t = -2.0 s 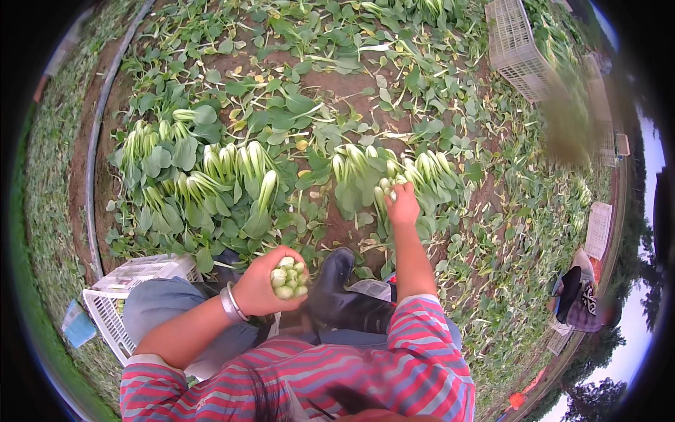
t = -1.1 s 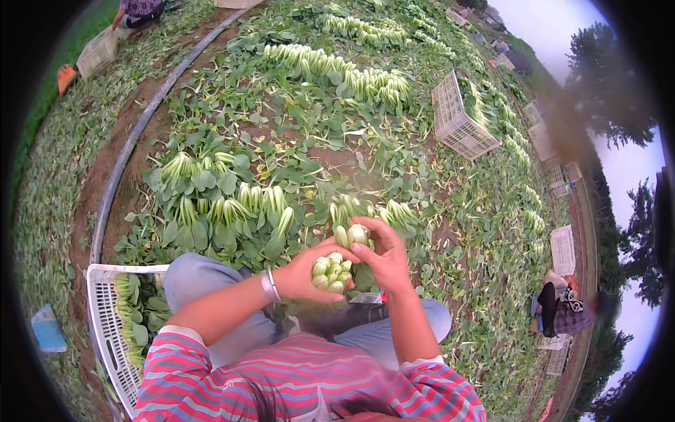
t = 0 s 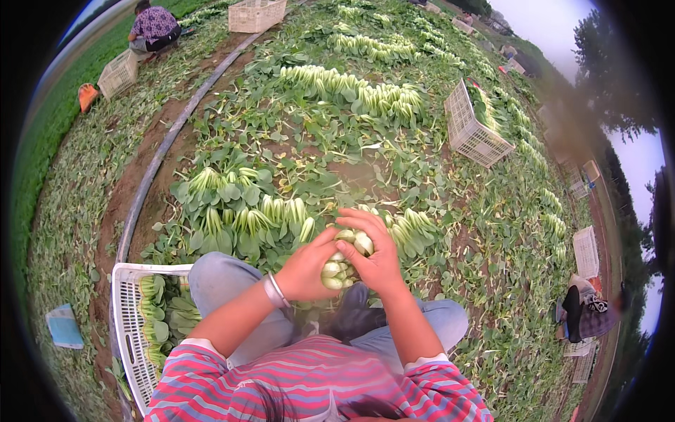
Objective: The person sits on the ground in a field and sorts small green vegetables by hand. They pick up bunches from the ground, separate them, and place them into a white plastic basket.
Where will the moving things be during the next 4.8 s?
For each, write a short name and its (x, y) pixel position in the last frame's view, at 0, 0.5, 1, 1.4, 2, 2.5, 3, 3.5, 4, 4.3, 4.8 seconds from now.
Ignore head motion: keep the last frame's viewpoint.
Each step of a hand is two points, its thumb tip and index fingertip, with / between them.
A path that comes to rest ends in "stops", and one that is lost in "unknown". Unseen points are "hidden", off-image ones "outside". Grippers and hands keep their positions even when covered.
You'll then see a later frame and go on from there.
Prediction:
bunch of bok choy: (341, 266) (336, 267) (327, 239) (326, 227) (325, 219) (328, 254) (315, 260) (201, 243) (214, 271) (210, 266) (201, 282)
left hand: (344, 288)/(353, 248) (348, 292)/(343, 216) (337, 259)/(338, 207) (335, 244)/(338, 213) (335, 235)/(337, 205) (336, 280)/(347, 234) (332, 283)/(319, 228) (219, 273)/(219, 216) (224, 282)/(211, 245) (219, 276)/(206, 241) (203, 264)/(178, 254)
right hand: (338, 243)/(342, 221) (366, 261)/(344, 238) (356, 228)/(339, 224) (382, 240)/(386, 231) (363, 201)/(369, 196) (352, 233)/(349, 214) (323, 272)/(342, 240) (194, 285)/(235, 209) (349, 220)/(352, 218) (361, 218)/(366, 213) (359, 208)/(358, 201)

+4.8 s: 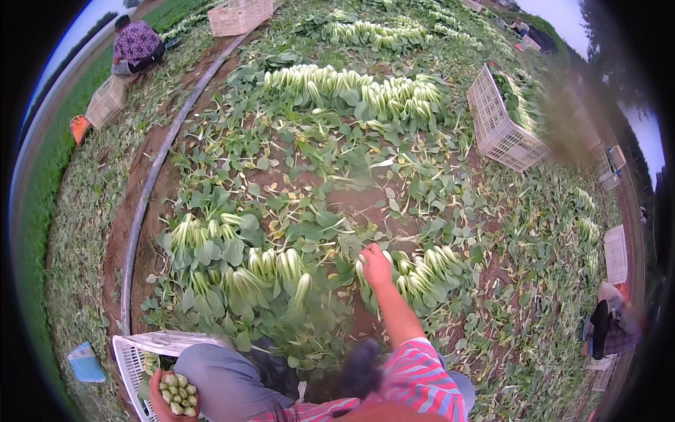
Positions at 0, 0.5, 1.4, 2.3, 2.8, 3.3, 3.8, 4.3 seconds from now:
bunch of bok choy: (178, 395) (173, 410) (175, 419) (184, 416) (176, 399) (175, 403) outside outside
left hand: (174, 382)/(152, 364) outside/(157, 389) outside/(162, 401) (195, 419)/(163, 397) (188, 404)/(157, 377) (189, 408)/(159, 379) outside/(161, 403) outside/(169, 408)
right hand: (364, 262)/(361, 254) (224, 417)/(220, 404) outside (202, 411)/(210, 408) (336, 298)/(341, 289) (345, 275)/(348, 263) outside outside/(212, 421)

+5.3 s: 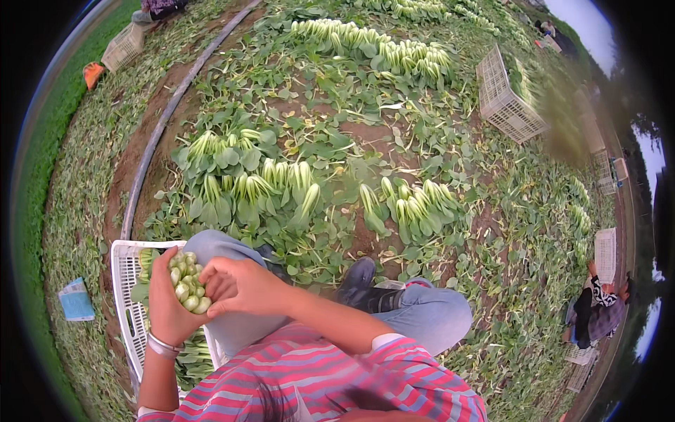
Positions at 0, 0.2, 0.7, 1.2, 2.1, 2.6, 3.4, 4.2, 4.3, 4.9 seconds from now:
bunch of bok choy: (190, 282) (187, 260) (184, 249) (173, 268) (193, 301) (203, 286) (226, 270) (279, 293) (267, 300) (268, 288)
left hand: (214, 304)/(175, 248) (206, 286)/(170, 231) (206, 270)/(169, 221) (193, 301)/(164, 237) (214, 321)/(177, 267) (216, 299)/(190, 241) (239, 286)/(209, 219) (284, 297)/(265, 231) (281, 307)/(262, 244) (280, 317)/(244, 235)
right hand: (210, 313)/(216, 292) (329, 211)/(338, 211) (362, 196)/(372, 188) (222, 288)/(217, 270) (215, 322)/(226, 303) (408, 275)/(407, 261) (416, 312)/(416, 311) (285, 222)/(272, 210) (284, 237)/(276, 230) (288, 218)/(284, 241)

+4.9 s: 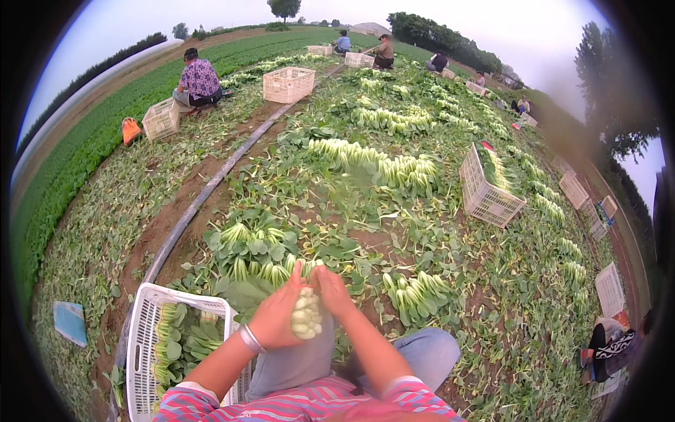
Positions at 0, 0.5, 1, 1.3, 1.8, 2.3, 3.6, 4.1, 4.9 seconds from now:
bunch of bok choy: (306, 313) (310, 315) (295, 333) (282, 337) (207, 339) (221, 334) hidden hidden hidden
left hand: (312, 335)/(302, 266) (310, 333)/(294, 274) (295, 321)/(297, 283) (279, 313)/(289, 306) (225, 355)/(198, 313) (227, 347)/(225, 320) (330, 290)/(324, 292) (321, 279)/(309, 266) (332, 285)/(331, 274)
right hand: (323, 269)/(316, 289) (309, 346)/(312, 341) (305, 298)/(303, 296) (299, 302)/(294, 298) (309, 313)/(308, 314) (347, 333)/(346, 334) (308, 263)/(312, 261) (320, 265)/(326, 262) (330, 290)/(335, 270)

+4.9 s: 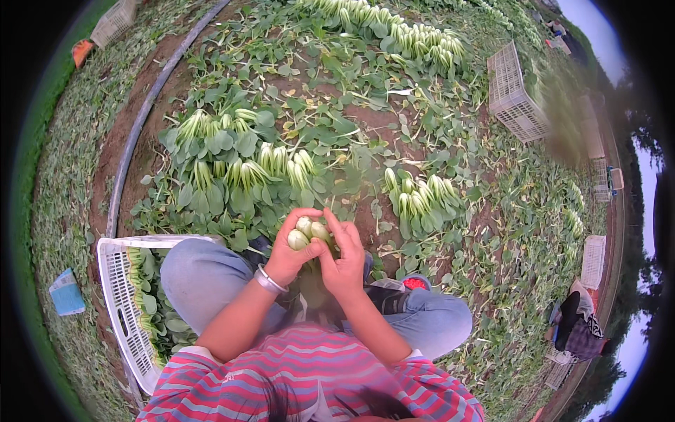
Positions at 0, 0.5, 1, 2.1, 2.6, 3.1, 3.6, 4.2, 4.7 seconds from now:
bunch of bok choy: (308, 233) (315, 221) (325, 226) (318, 282) (317, 298) (310, 273) (304, 232) (335, 235) (336, 235)
left hand: (320, 236)/(318, 212) (336, 226)/(322, 194) (338, 234)/(338, 217) (326, 286)/(336, 256) (335, 312)/(339, 283) (326, 292)/(313, 236) (331, 246)/(320, 211) (349, 248)/(347, 216) (350, 248)/(349, 215)
right hand: (317, 242)/(324, 209) (413, 201)/(421, 196) (415, 195)/(419, 189) (357, 260)/(364, 247) (336, 283)/(345, 247) (320, 292)/(344, 245) (317, 252)/(317, 220) (417, 192)/(423, 185) (411, 202)/(414, 196)

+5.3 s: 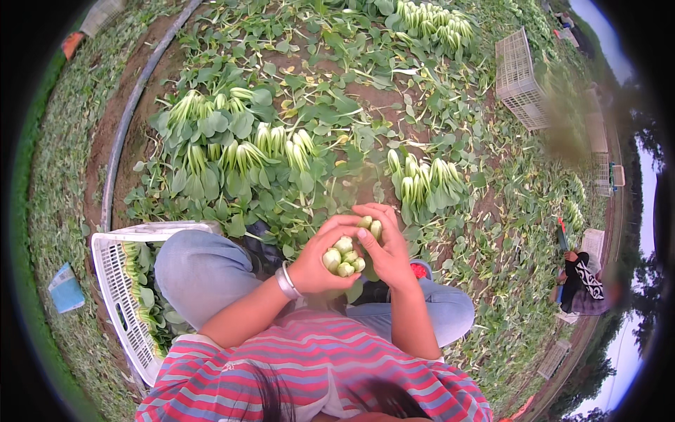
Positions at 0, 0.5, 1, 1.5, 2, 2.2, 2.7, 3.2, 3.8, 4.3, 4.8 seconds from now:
bunch of bok choy: (344, 257) (337, 266) (349, 250) (354, 235) (353, 233) (345, 251) (335, 273) (352, 250) (352, 231) (358, 233) (328, 305)
left hand: (357, 277)/(366, 232) (352, 290)/(350, 217) (359, 270)/(366, 223) (365, 252)/(369, 210) (363, 253)/(369, 206) (358, 274)/(367, 223) (349, 296)/(347, 216) (360, 271)/(366, 218) (360, 250)/(363, 204) (368, 255)/(374, 204) (339, 325)/(354, 271)
right hand: (359, 229)/(357, 213) (351, 290)/(347, 235) (416, 186)/(422, 179) (406, 179)/(413, 179) (382, 194)/(378, 186) (365, 220)/(358, 205) (355, 292)/(349, 237) (410, 189)/(411, 181) (422, 164)/(428, 163) (388, 186)/(395, 175) (364, 272)/(367, 251)

